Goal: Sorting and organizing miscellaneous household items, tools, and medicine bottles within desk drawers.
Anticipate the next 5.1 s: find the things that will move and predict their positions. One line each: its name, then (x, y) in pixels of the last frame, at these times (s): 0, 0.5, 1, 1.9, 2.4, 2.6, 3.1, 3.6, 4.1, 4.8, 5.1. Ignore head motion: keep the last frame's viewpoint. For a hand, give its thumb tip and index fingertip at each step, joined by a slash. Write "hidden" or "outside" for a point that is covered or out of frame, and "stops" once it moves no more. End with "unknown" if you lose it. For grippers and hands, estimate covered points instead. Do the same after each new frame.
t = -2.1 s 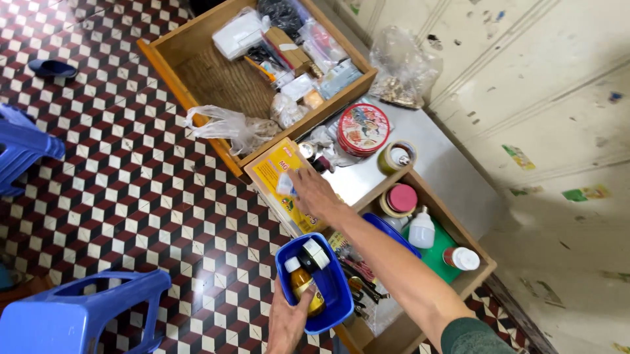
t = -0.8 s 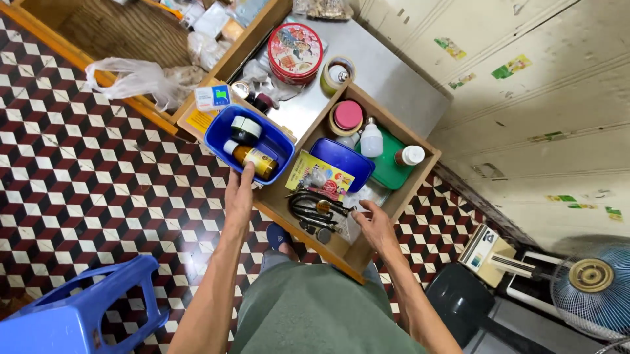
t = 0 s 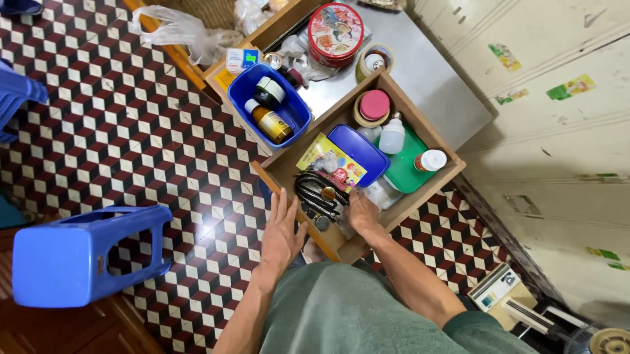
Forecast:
black flexible hose: (312, 196) (315, 196) (325, 200) (308, 190) (344, 166) (339, 173) (303, 184) (322, 186) (293, 189) (258, 103) (258, 102)
left hand: (306, 224)/(297, 198) (350, 229)/(355, 202) (344, 198)/(347, 191) (285, 194)/(303, 181) (335, 178)/(342, 168) (330, 180)/(336, 174) (273, 165)/(282, 163) (309, 178)/(318, 172) (246, 151)/(250, 141) (276, 141)/(274, 112) (285, 138)/(286, 118)
right hand: (348, 208)/(353, 194) (353, 207)/(353, 207) (347, 212)/(345, 199) (355, 174)/(354, 172) (334, 186)/(332, 177) (330, 192)/(334, 184) (328, 210)/(331, 192) (329, 204)/(333, 199) (342, 213)/(340, 210) (285, 136)/(286, 136) (293, 126)/(291, 126)

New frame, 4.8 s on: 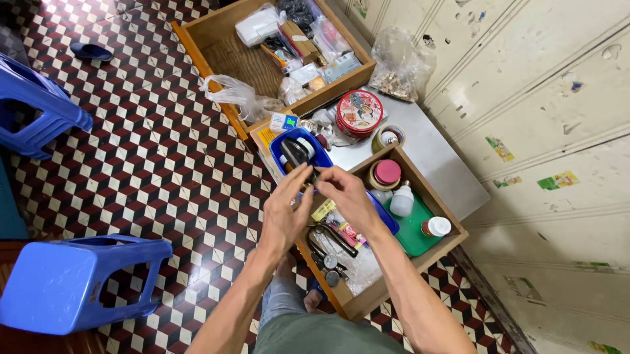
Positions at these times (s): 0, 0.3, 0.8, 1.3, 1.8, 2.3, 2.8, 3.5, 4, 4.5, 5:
black flexible hose: (296, 157) (290, 155) (283, 151) (276, 168) stops
dark ribbed flexible hose: (327, 233) (327, 233) (327, 233) (327, 227) (331, 229) (341, 206) (288, 240) (228, 252) (204, 252) (187, 236) (173, 244)
left hand: (309, 189)/(311, 166) (310, 188)/(312, 171) (293, 173)/(293, 157) (297, 223)/(292, 201) (334, 249)/(344, 236) (316, 169)/(327, 175) (298, 248)/(304, 212) (228, 246)/(232, 223) (198, 254)/(223, 222) (183, 239)/(208, 213) (129, 247)/(129, 229)
right hand: (316, 186)/(316, 185) (317, 179)/(314, 178) (345, 173)/(340, 167) (346, 249)/(354, 237) (351, 244)/(347, 233) (392, 243)/(385, 245) (303, 229)/(299, 223) (230, 257)/(234, 263) (232, 259)/(236, 238) (192, 245)/(199, 230) (207, 247)/(206, 253)

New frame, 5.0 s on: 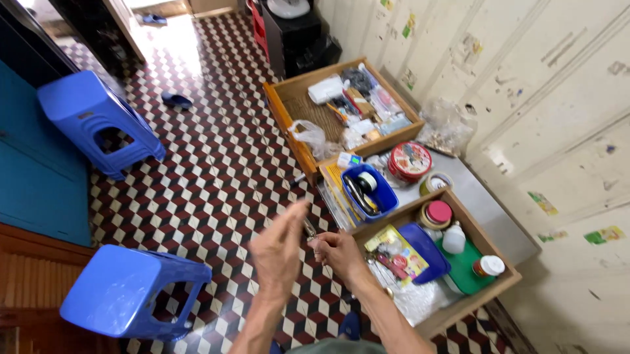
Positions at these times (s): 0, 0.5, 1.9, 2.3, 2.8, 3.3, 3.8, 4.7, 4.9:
dark ribbed flexible hose: (308, 226) (319, 237) (309, 224) (369, 254) (366, 217) (349, 186) (347, 207) (362, 188) (362, 188)
small round gold tin: (375, 293) (375, 293) (375, 293) (375, 293) (375, 293) (375, 293) (375, 293) (389, 264) (408, 255)
left hand: (300, 215)/(303, 203) (299, 226)/(301, 219) (285, 193)/(281, 189) (365, 259)/(366, 245) (378, 258)/(378, 245) (346, 217)/(341, 192) (353, 215)/(343, 199) (386, 267)/(377, 242) (410, 267)/(402, 242)
right hand: (312, 241)/(310, 247) (343, 235)/(335, 238) (347, 272)/(344, 274) (375, 257)/(373, 258) (375, 238)/(371, 228) (358, 204)/(352, 191) (403, 228)/(399, 219) (394, 260)/(393, 260) (410, 252)/(404, 249)

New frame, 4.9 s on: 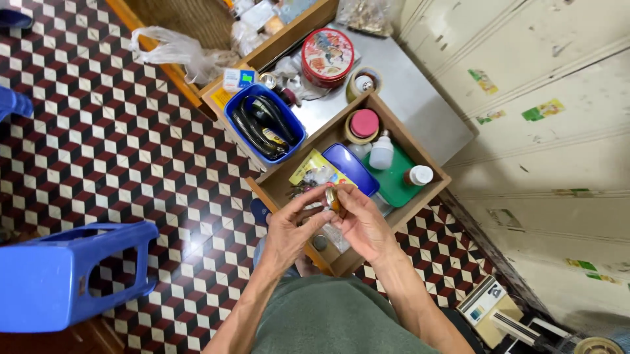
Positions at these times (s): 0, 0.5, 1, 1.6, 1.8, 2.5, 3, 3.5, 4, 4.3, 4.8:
dark ribbed flexible hose: (255, 120) (255, 120) (255, 120) (255, 120) (255, 120) (255, 120) (255, 120) (280, 105) (277, 110) (280, 113) (274, 105)
small round gold tin: (333, 200) (347, 213) (353, 207) (349, 179) (342, 167) (322, 155) (313, 156) (312, 106) (290, 103) stops
left hand: (335, 216)/(325, 184) (356, 230)/(351, 196) (360, 223)/(356, 192) (343, 190)/(344, 161) (340, 187)/(343, 155) (325, 170)/(335, 141) (289, 91)/(295, 91) (282, 88)/(286, 89) (267, 108)/(263, 104) (269, 108)/(263, 100) (264, 99)/(270, 86)
right hand: (339, 191)/(334, 185) (349, 213)/(346, 196) (357, 208)/(353, 195) (353, 186)/(354, 171) (343, 179)/(347, 165) (333, 157)/(337, 156) (320, 161)/(324, 153) (316, 116)/(320, 107) (303, 116)/(301, 104) (348, 198)/(346, 198) (323, 229)/(339, 225)

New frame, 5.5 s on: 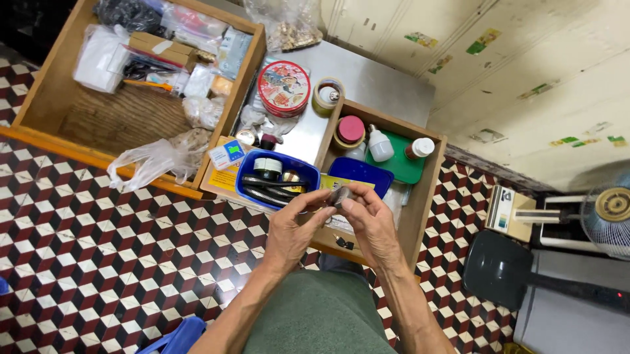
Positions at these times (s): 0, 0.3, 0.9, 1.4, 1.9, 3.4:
small round grey tin: (340, 196) (329, 192) (319, 197) (319, 196) (319, 196) (314, 192)
left hand: (338, 213)/(333, 192) (323, 201)/(321, 188) (326, 213)/(317, 181) (327, 212)/(320, 179) (319, 213)/(313, 180) (316, 208)/(311, 177)
right hand: (343, 200)/(345, 184) (337, 191)/(336, 178) (328, 194)/(325, 189) (331, 194)/(327, 188) (331, 194)/(322, 189) (320, 198)/(318, 186)

